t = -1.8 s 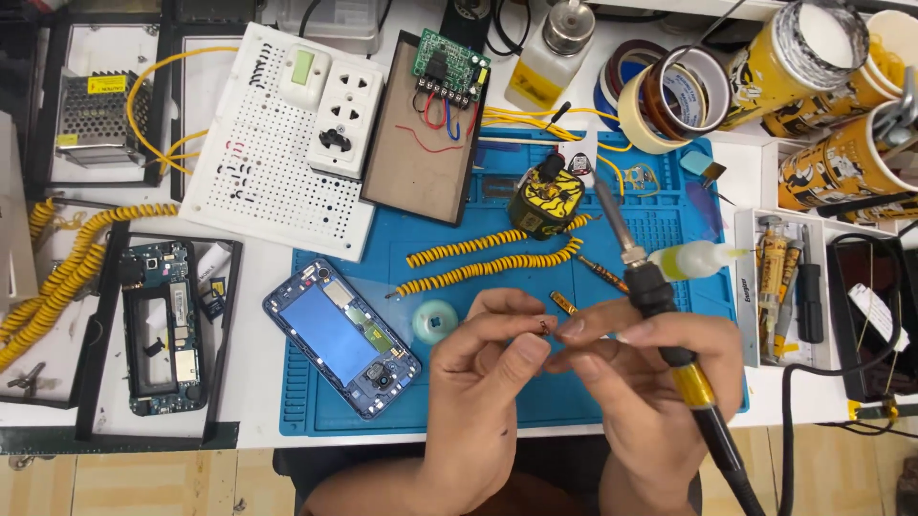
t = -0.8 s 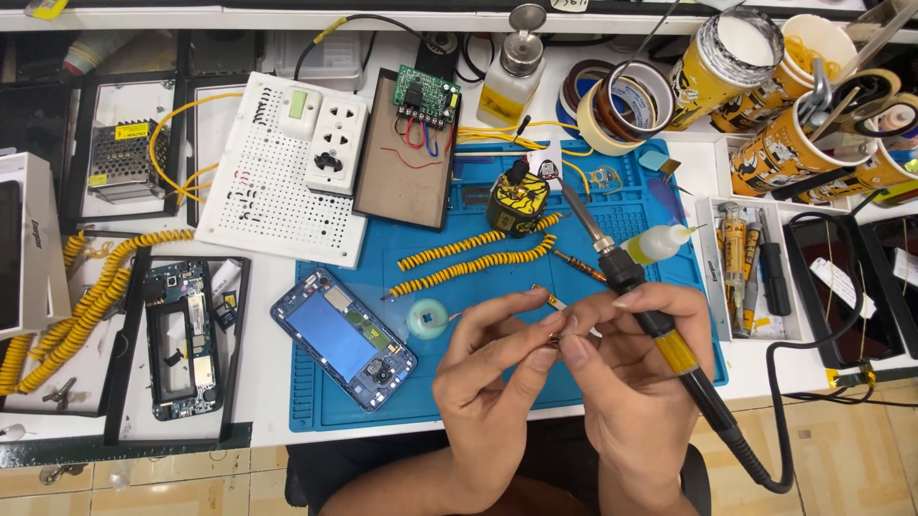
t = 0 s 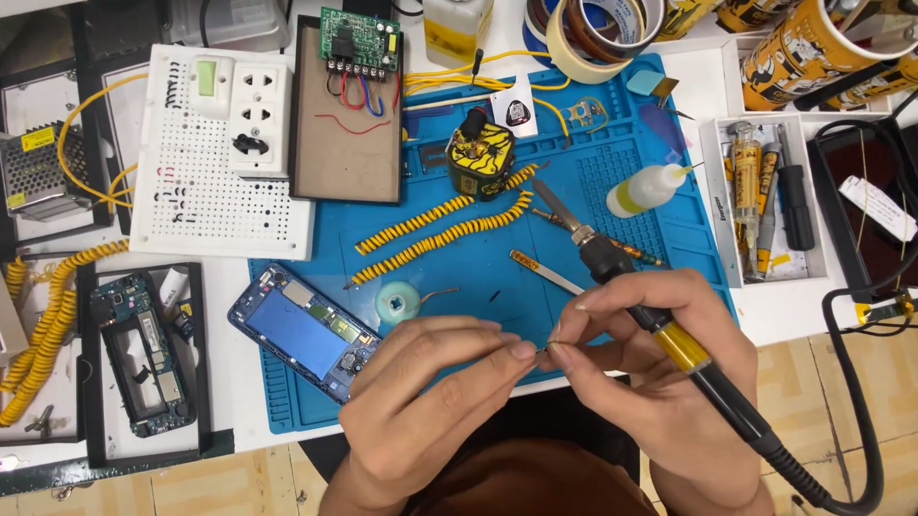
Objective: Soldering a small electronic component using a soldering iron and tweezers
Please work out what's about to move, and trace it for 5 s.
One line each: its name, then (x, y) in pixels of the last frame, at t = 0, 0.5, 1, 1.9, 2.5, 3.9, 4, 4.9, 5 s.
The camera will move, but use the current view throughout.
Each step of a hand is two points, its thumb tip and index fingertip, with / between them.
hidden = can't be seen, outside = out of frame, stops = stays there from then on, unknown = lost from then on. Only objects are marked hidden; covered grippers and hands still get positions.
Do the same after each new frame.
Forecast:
black and yellow soldering iron: (657, 321) (734, 356) (727, 365) (760, 365) (856, 359) (614, 375) (635, 366) (594, 385) (600, 370)
metal tweezers with orange end: (562, 282) (562, 282) (562, 282) (562, 282) (627, 320) (481, 415) (473, 398) (479, 416) (451, 430)
small copper-colored flex cable component: (542, 351) (488, 291) (486, 294) (490, 292) hidden (491, 292) stops
left hand: (523, 366)/(525, 346) (479, 295)/(483, 280) (475, 298)/(478, 277) (496, 316)/(508, 291) (614, 309)/(626, 311) (483, 428)/(463, 406) (467, 412)/(463, 402) (493, 429)/(473, 400) (497, 443)/(460, 389)
right hand: (559, 352)/(593, 304) (794, 411)/(690, 327) (781, 408)/(694, 345) (770, 382)/(740, 348) (885, 393)/(846, 335) (558, 400)/(569, 386) (546, 413)/(585, 378) (519, 393)/(548, 390) (524, 391)/(565, 387)

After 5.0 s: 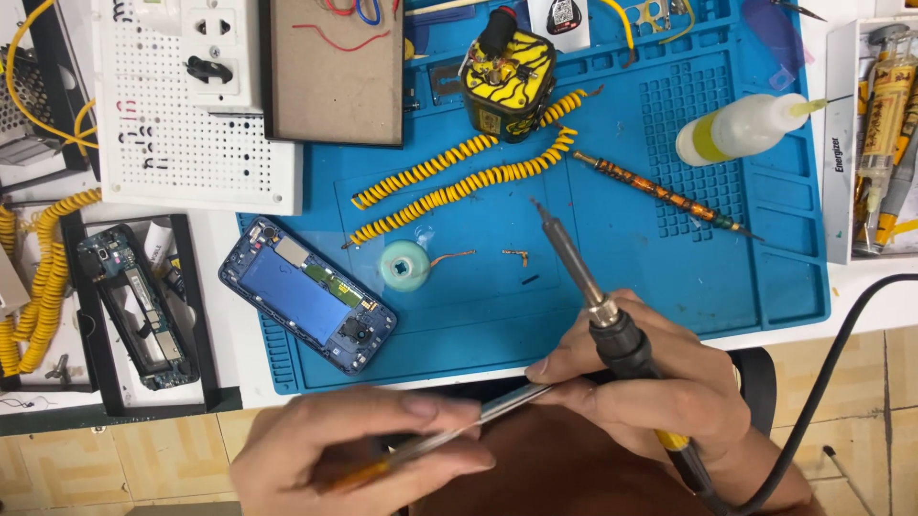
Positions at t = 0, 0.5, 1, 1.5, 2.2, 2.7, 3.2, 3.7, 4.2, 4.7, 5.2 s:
black and yellow soldering iron: (644, 384) (660, 348) (600, 318) (588, 312) (587, 310) (588, 313) (589, 312) (590, 315) (616, 340) (727, 376) (701, 394)
metal tweezers with orange end: (452, 431) (338, 309) (385, 292) (388, 279) (389, 278) (390, 282) (388, 282) (391, 284) (396, 284) (404, 289) (410, 293)
left hand: (500, 470)/(456, 407) (426, 291)/(435, 268) (460, 259)/(467, 225) (459, 246)/(470, 218) (454, 240)/(471, 222) (459, 242)/(476, 222) (457, 245)/(474, 223) (461, 248)/(478, 222) (463, 251)/(478, 222) (466, 256)/(480, 227) (473, 253)/(488, 227)
right hand: (542, 395)/(594, 403) (588, 341)/(603, 331) (572, 329)/(568, 315) (558, 340)/(567, 321) (560, 330)/(567, 318) (557, 336)/(565, 320) (556, 336)/(564, 318) (553, 344)/(563, 318) (570, 371)/(576, 326) (696, 369)/(671, 408) (666, 356)/(660, 414)

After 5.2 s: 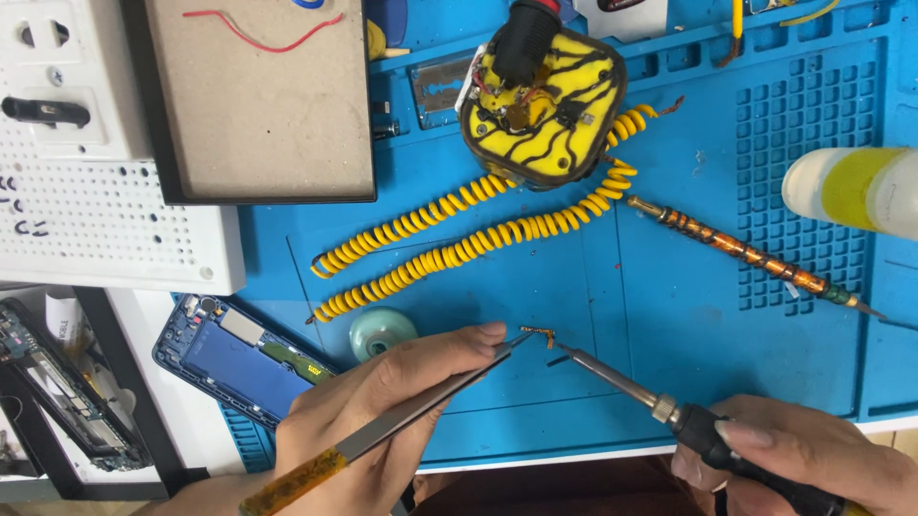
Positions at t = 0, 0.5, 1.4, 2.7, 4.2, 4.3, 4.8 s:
black and yellow soldering iron: (746, 459) (762, 458) (708, 465) (690, 468) (667, 469) stops
metal tweezers with orange end: (383, 426) (394, 445) (399, 451) (405, 453) (389, 450) stops
left hand: (468, 384)/(491, 344) (460, 399)/(492, 351) (453, 407)/(494, 356) (445, 407)/(493, 361) (442, 406)/(482, 358) (441, 409)/(480, 356) (450, 406)/(479, 351)
right hand: (705, 409)/(693, 472) (745, 403)/(677, 473) (681, 418)/(640, 476) (683, 451)/(649, 453) (644, 481)/(648, 462) (642, 484)/(650, 460) (640, 489)/(648, 456)

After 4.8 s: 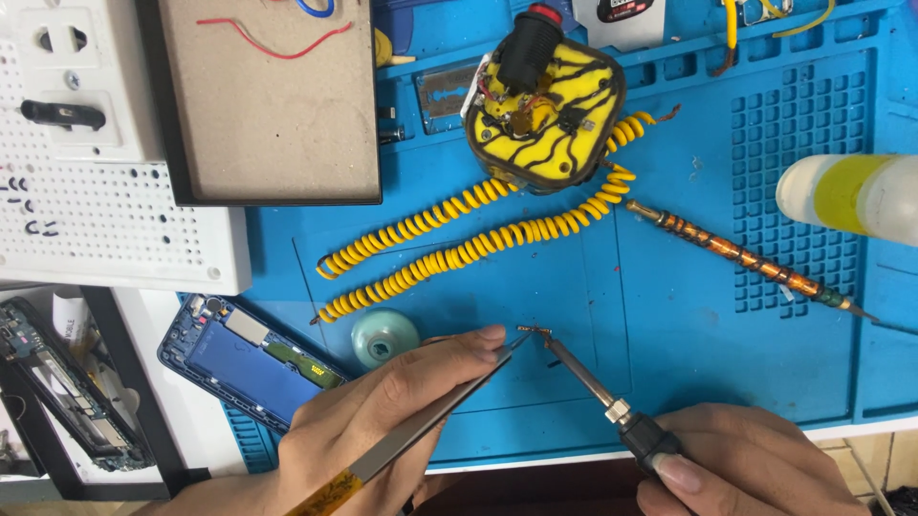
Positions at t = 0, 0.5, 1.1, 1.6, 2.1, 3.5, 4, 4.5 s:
black and yellow soldering iron: (671, 470) (671, 471) (671, 471) (671, 472) (670, 473) (707, 466) (709, 475) (728, 468)
right hand: (645, 490)/(652, 457) (642, 494)/(653, 458) (644, 493)/(651, 459) (639, 497)/(650, 455) (639, 488)/(650, 465) (695, 451)/(655, 461) (696, 468)/(658, 458) (679, 469)/(651, 441)

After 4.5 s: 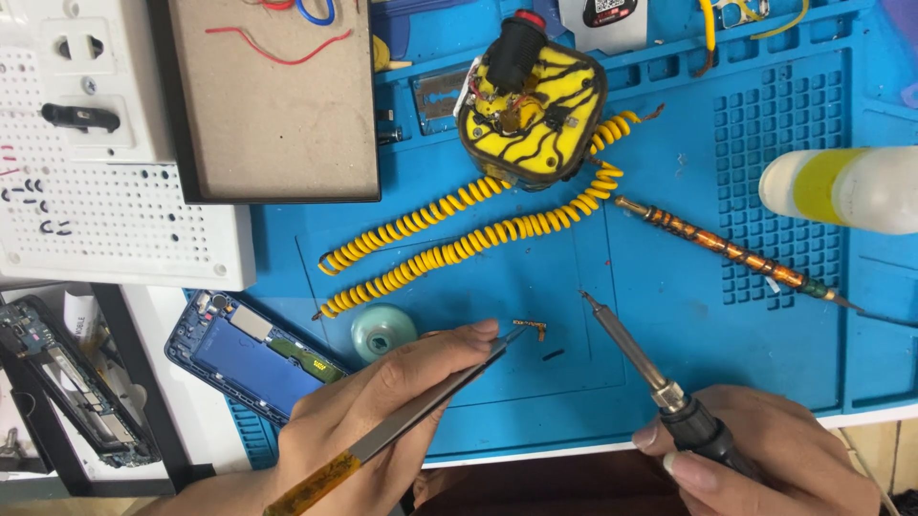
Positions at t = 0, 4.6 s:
small copper-colored flex cable component: (532, 325) outside
left hand: (464, 388)/(489, 342) outside

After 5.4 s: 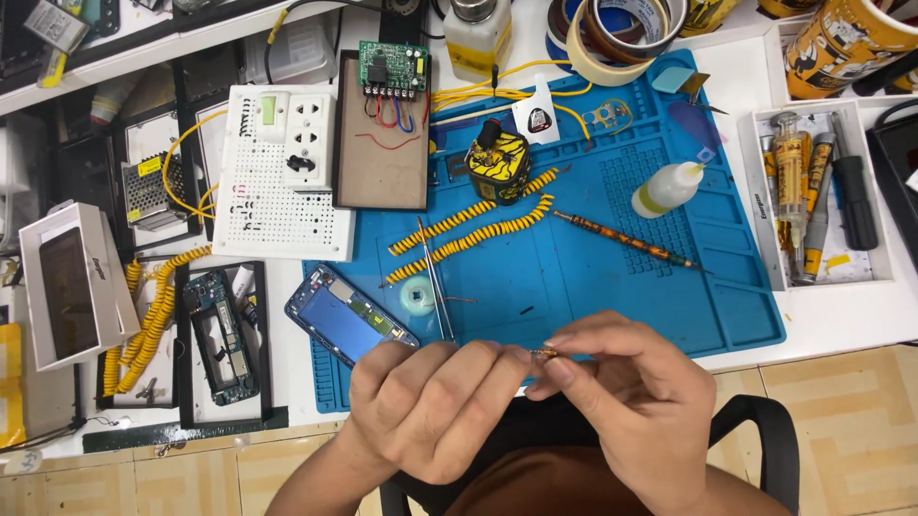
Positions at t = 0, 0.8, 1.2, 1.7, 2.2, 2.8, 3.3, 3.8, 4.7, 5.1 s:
small copper-colored flex cable component: (545, 353) (556, 416) (558, 422) (557, 423) (557, 429) (554, 419) (548, 405) (550, 408) (550, 417) (552, 420)
left hand: (522, 366)/(517, 353) (544, 425)/(536, 403) (548, 431)/(537, 411) (549, 431)/(539, 411) (549, 434)/(539, 413) (549, 426)/(539, 411) (547, 407)/(533, 392) (544, 411)/(535, 398) (541, 417)/(536, 403) (541, 421)/(536, 408)
right hand: (550, 371)/(557, 348) (570, 436)/(579, 403) (567, 442)/(578, 411) (565, 436)/(572, 412) (565, 438)/(576, 416) (555, 432)/(568, 409) (552, 416)/(567, 394) (551, 418)/(567, 397) (555, 428)/(568, 402) (556, 431)/(569, 407)

